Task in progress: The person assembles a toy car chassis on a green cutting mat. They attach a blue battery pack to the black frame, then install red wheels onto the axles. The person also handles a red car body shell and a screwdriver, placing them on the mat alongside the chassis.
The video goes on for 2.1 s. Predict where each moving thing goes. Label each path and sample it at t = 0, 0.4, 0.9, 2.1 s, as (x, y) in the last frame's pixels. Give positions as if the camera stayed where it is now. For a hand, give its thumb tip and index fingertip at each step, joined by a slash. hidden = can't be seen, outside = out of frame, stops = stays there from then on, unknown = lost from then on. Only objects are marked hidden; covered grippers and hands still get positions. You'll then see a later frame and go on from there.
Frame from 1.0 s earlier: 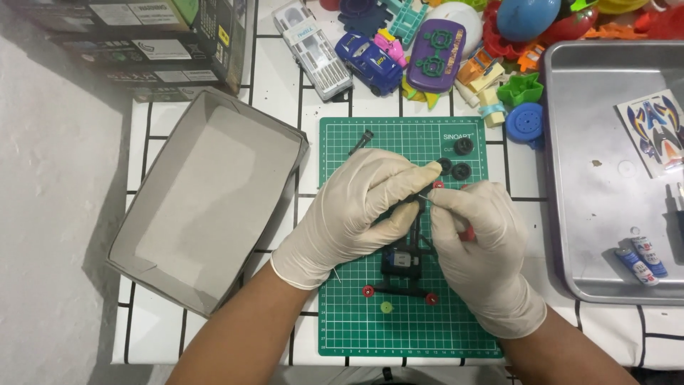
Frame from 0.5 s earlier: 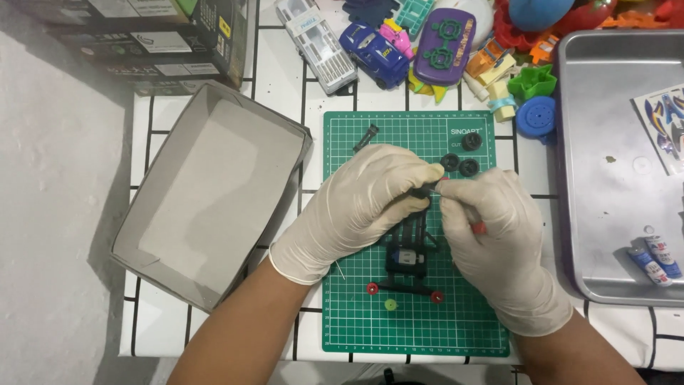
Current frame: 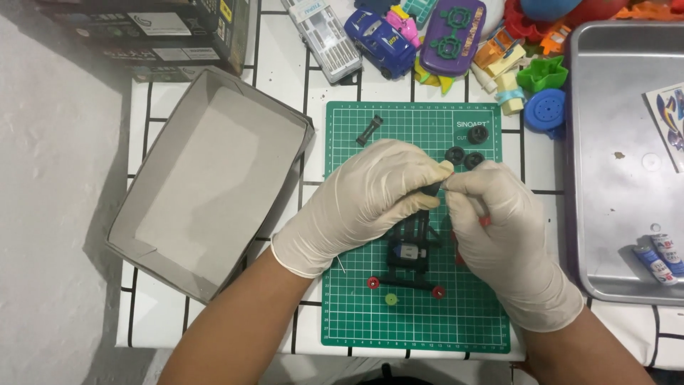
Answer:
black toy car chassis: (409, 235) (414, 225) (411, 233) (396, 232)
black wheel with metal axle: (432, 188) (424, 172) (433, 177) (523, 163)
left hand: (433, 201)/(449, 171) (421, 163)/(440, 135) (430, 190)/(444, 140) (383, 209)/(390, 187)
right hand: (458, 188)/(451, 193) (500, 178)/(478, 150) (428, 189)/(444, 160) (513, 177)/(546, 134)

